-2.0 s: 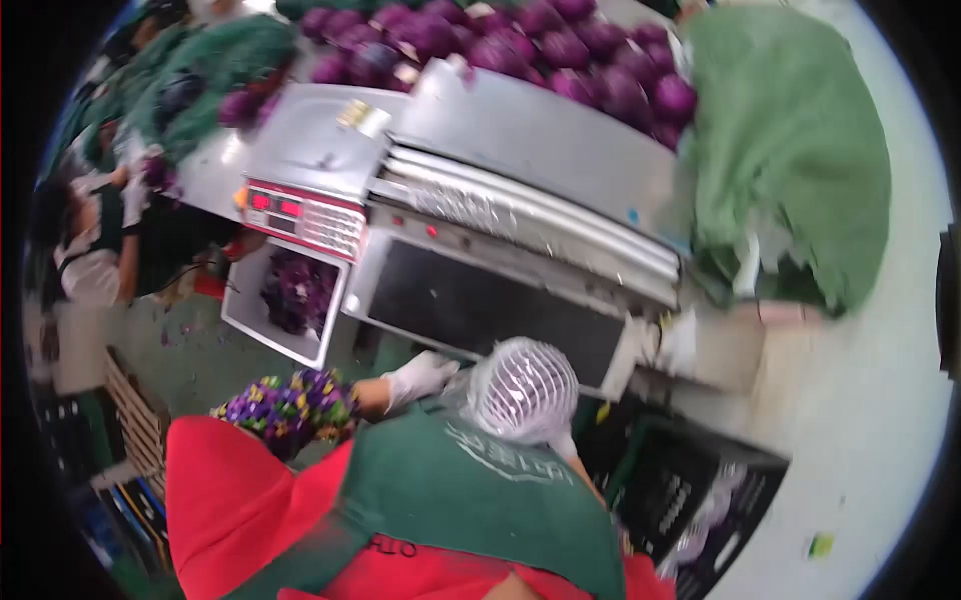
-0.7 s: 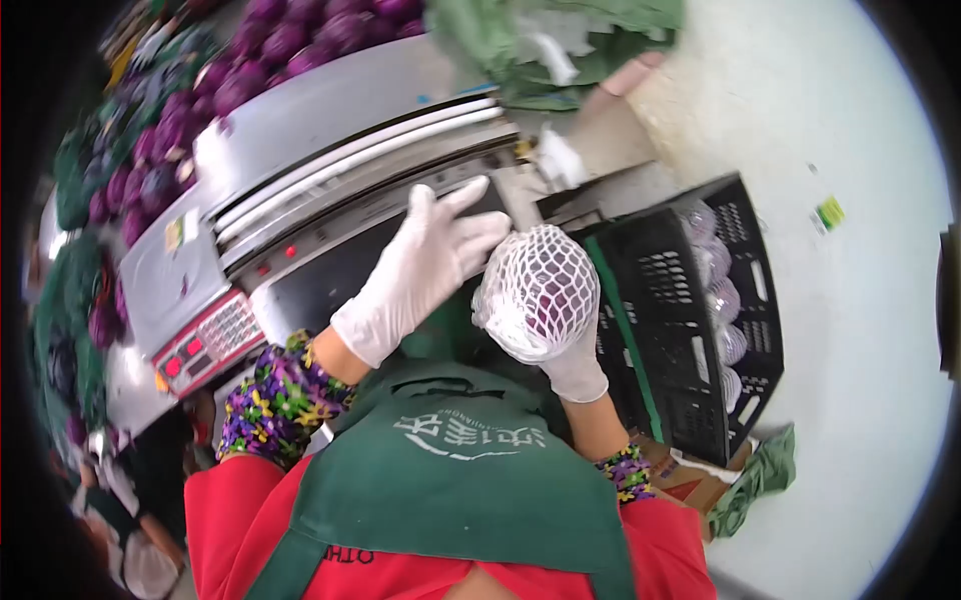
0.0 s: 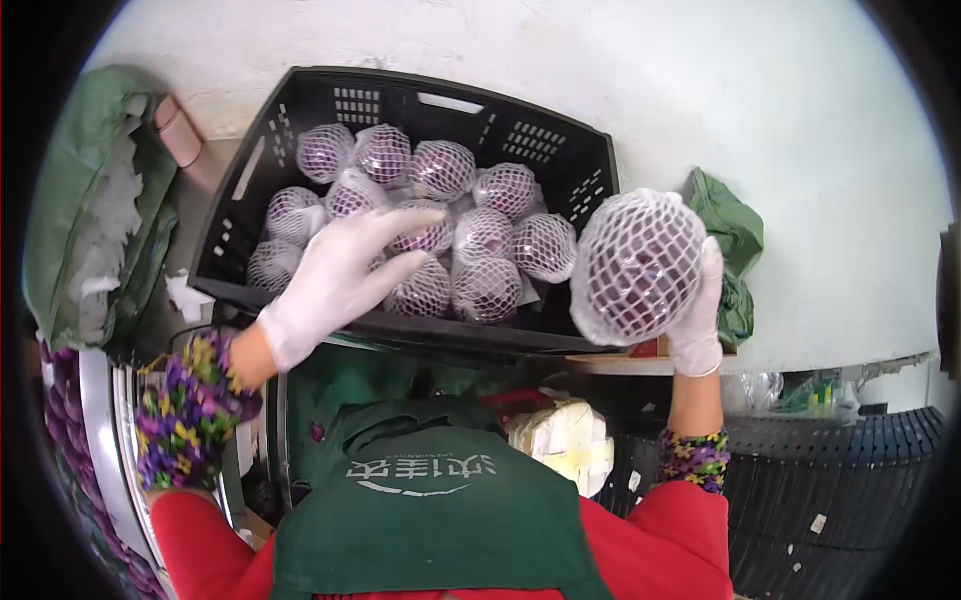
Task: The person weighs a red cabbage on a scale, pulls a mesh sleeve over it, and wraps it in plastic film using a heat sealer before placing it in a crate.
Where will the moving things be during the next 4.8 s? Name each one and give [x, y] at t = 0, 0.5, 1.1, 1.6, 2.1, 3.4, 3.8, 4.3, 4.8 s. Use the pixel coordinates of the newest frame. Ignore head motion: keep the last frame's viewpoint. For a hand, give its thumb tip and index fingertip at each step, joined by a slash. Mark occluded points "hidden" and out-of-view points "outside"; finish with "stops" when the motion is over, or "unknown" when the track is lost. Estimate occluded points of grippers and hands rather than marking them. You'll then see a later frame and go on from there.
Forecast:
wrapped red cabbage in mesh: [638, 265] [562, 284] [555, 296] [544, 349] outside outside outside outside outside
black plastic crate: [413, 217] [413, 217] [436, 226] [470, 253] outside outside outside outside outside
left hand: [417, 265]/[437, 220] [548, 247]/[571, 213] [273, 126]/[275, 95] [297, 121]/[296, 138] unknown
right hand: [713, 237]/[666, 203] [577, 275]/[569, 235] [614, 232]/[607, 219] [654, 273]/[642, 270] unknown

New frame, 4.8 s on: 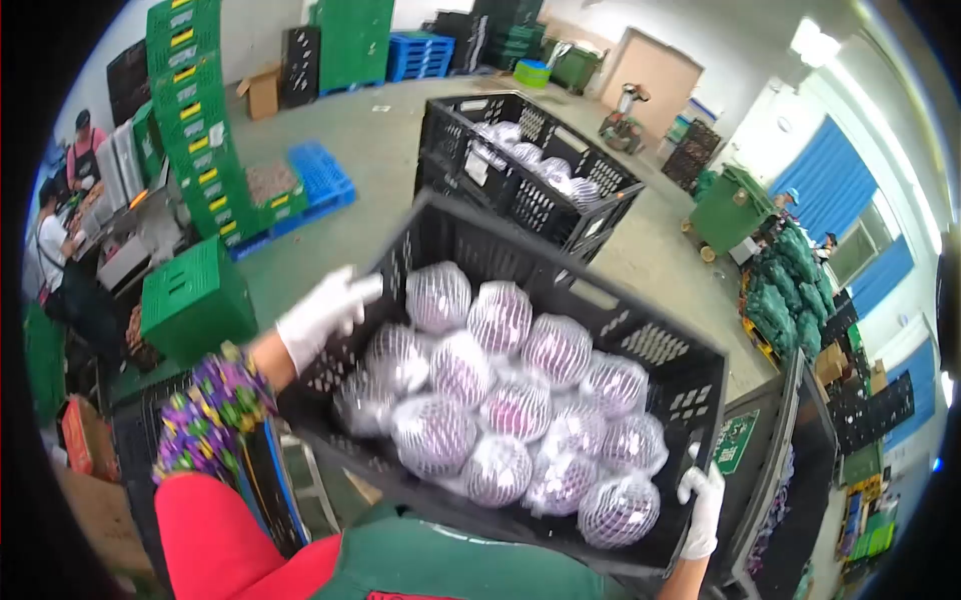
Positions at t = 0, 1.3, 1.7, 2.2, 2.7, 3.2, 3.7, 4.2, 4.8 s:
wrapped red cabbage in mesh: [617, 510] [619, 449] [587, 449] [582, 443] hidden hidden hidden hidden hidden
black plastic crate: [510, 390] [494, 339] [477, 323] [550, 356] [550, 356] hidden hidden hidden hidden
left hand: [382, 280]/[370, 288] [468, 157]/[447, 169] [455, 153]/[435, 167] [356, 269]/[393, 249] outside outside outside outside unknown
right hand: [693, 475]/[694, 451] [713, 436]/[705, 445] [679, 421]/[659, 438] [659, 590]/[666, 566] outside outside outside unknown

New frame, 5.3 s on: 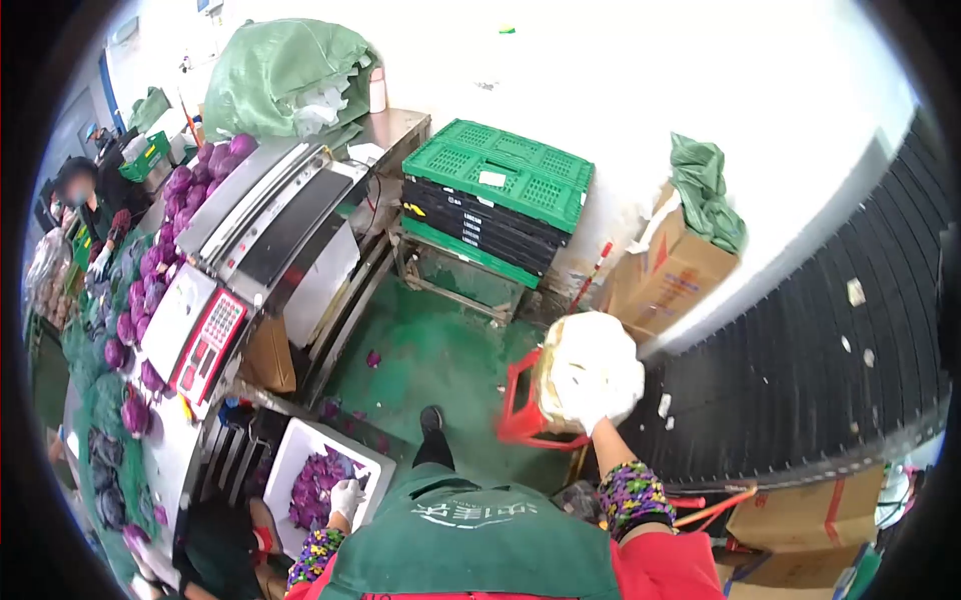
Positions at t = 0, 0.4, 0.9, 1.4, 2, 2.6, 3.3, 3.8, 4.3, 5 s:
red stool with white cushion: [574, 382] [546, 140] [546, 140] [546, 140] [546, 140] [546, 140] hidden hidden hidden hidden
green folding crate: [500, 172] [500, 172] [499, 164] [502, 149] [504, 147] [522, 144] [501, 132] [355, 124] stops
left hand: [356, 478]/[359, 481] [382, 274]/[384, 280] [437, 151]/[440, 154] [501, 156]/[510, 152] [513, 97]/[520, 94] [481, 160]/[474, 155] [442, 116]/[453, 101] [341, 146]/[344, 142] [254, 207]/[249, 205] [166, 303]/[143, 291]
right hand: [563, 388]/[557, 386] [526, 245]/[521, 242] [510, 167]/[511, 162] [493, 141]/[501, 150] [514, 189]/[513, 191] [583, 152]/[588, 158] [583, 169]/[574, 160] [372, 78]/[369, 77] [310, 118]/[314, 119] [311, 86]/[319, 90]

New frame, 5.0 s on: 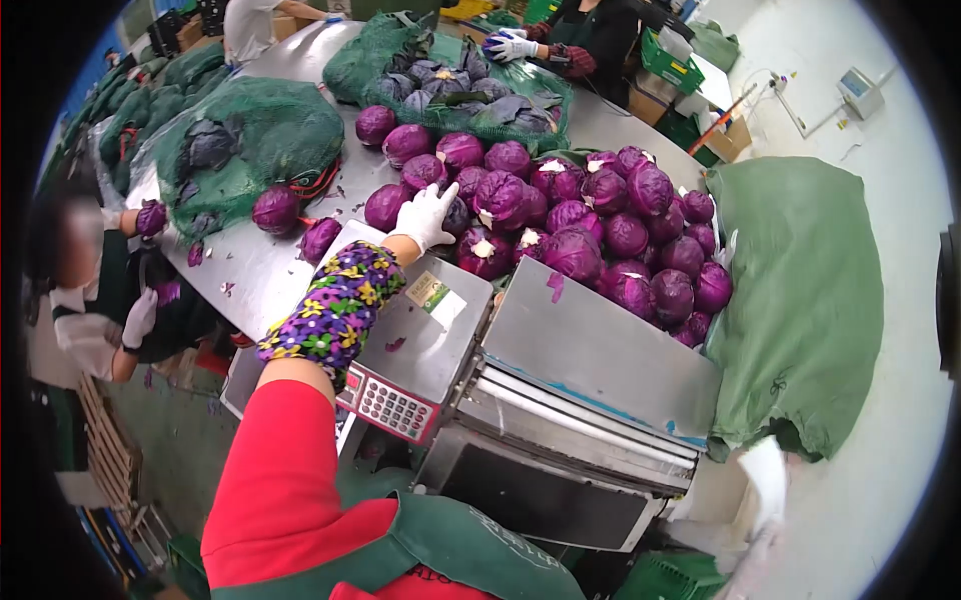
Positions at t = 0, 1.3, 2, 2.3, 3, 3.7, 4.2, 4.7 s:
dark red cabbage: [447, 214] [422, 284] [390, 326] [377, 326] [377, 326] [372, 423] [562, 535] [654, 390]
white foam mesh sleeve: [763, 483] [532, 417] [472, 427] [429, 475] [443, 460] [366, 426] [555, 536] [649, 389]
left hand: [446, 239]/[455, 183] [425, 324]/[416, 248] [375, 366]/[369, 329] [395, 402]/[416, 394] [383, 431]/[397, 423] [329, 359]/[368, 370] [523, 463]/[545, 449] [659, 375]/[651, 342]
right hand: [770, 523]/[761, 526] [562, 459]/[564, 449] [497, 461]/[500, 459] [483, 495]/[461, 489] [433, 363]/[434, 354] [405, 375]/[393, 378] [627, 497]/[580, 488] [696, 369]/[680, 353]

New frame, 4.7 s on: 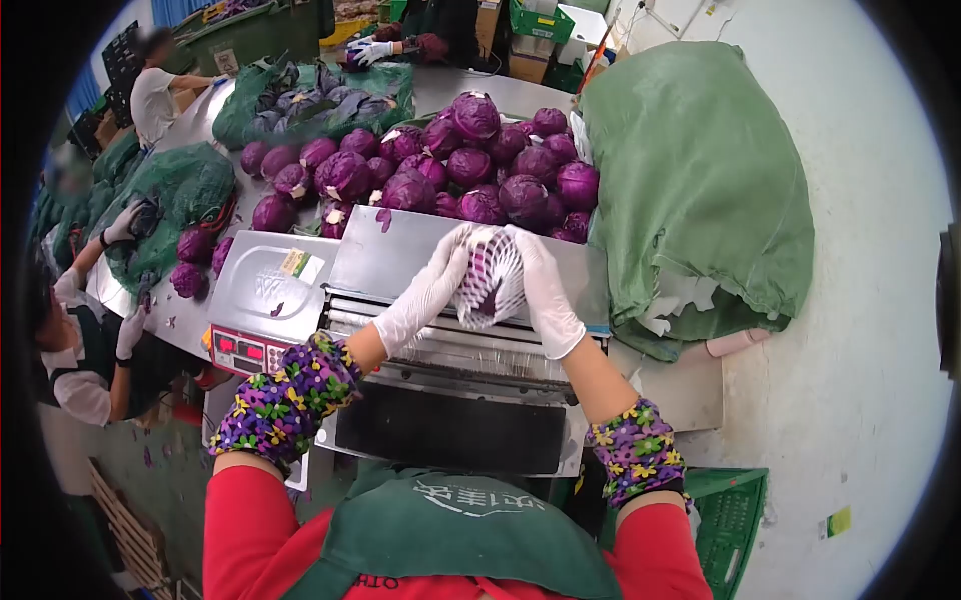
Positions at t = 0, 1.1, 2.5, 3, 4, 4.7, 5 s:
dark red cabbage: [488, 274] [496, 274] [477, 436] [491, 491] [345, 510] [735, 534] [704, 500]
white foam mesh sleeve: [488, 277] [496, 272] [477, 436] [491, 491] [345, 510] [735, 534] [704, 500]
clear plastic film: [458, 351] [493, 330] [435, 428] [459, 502] [336, 512] [737, 536] [706, 500]
left hand: [464, 248]/[463, 228] [381, 303]/[390, 300] [382, 417]/[390, 435] [433, 496]/[438, 501] [309, 453]/[341, 447] [598, 472]/[596, 471] [599, 449]/[595, 450]
right hand: [517, 235]/[503, 230] [603, 326]/[600, 327] [541, 458]/[519, 467] [513, 492]/[510, 492] [350, 458]/[340, 459] [753, 546]/[744, 522] [725, 502]/[711, 498]

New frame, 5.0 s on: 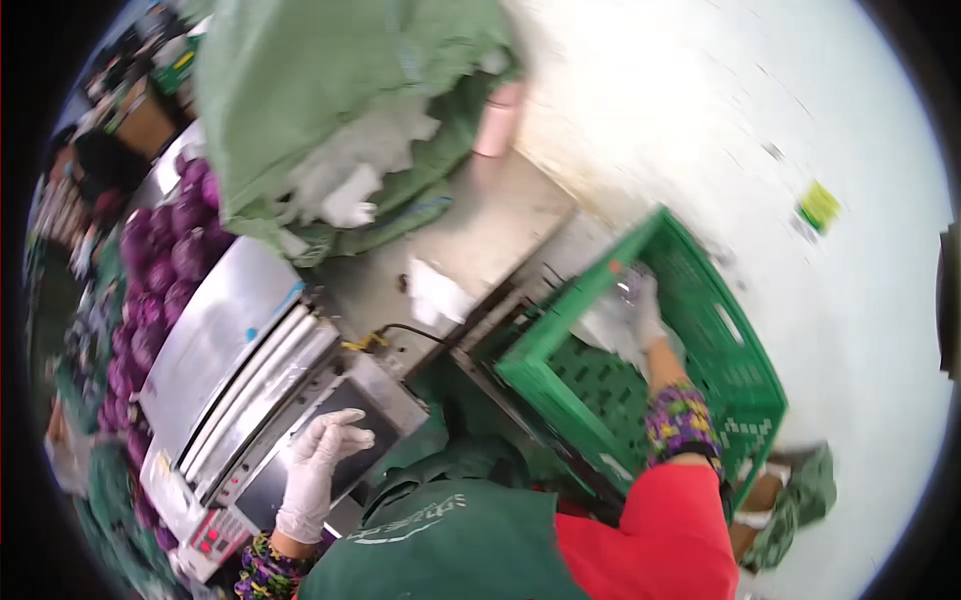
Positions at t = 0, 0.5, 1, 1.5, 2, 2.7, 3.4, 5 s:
red cabbage: [142, 442] [142, 442] [142, 442] [139, 440] [124, 480] [140, 498] [145, 536] [175, 569]
white foam mesh sleeve: hidden hidden [226, 226] [149, 423] [164, 478] [183, 521] [193, 532] [196, 562]
left hand: [333, 429]/[354, 419] [261, 487]/[275, 471] [196, 577]/[194, 568] [143, 441]/[127, 436] [133, 489]/[111, 463] [153, 499]/[125, 486] [152, 528]/[142, 515] [165, 553]/[169, 535]
right hand: [653, 274]/[638, 279] [362, 187]/[363, 178] [234, 222]/[225, 204] [138, 427]/[137, 409] [146, 457]/[145, 446] [163, 506]/[163, 495] [174, 520]/[175, 512] [170, 523]/[177, 524]

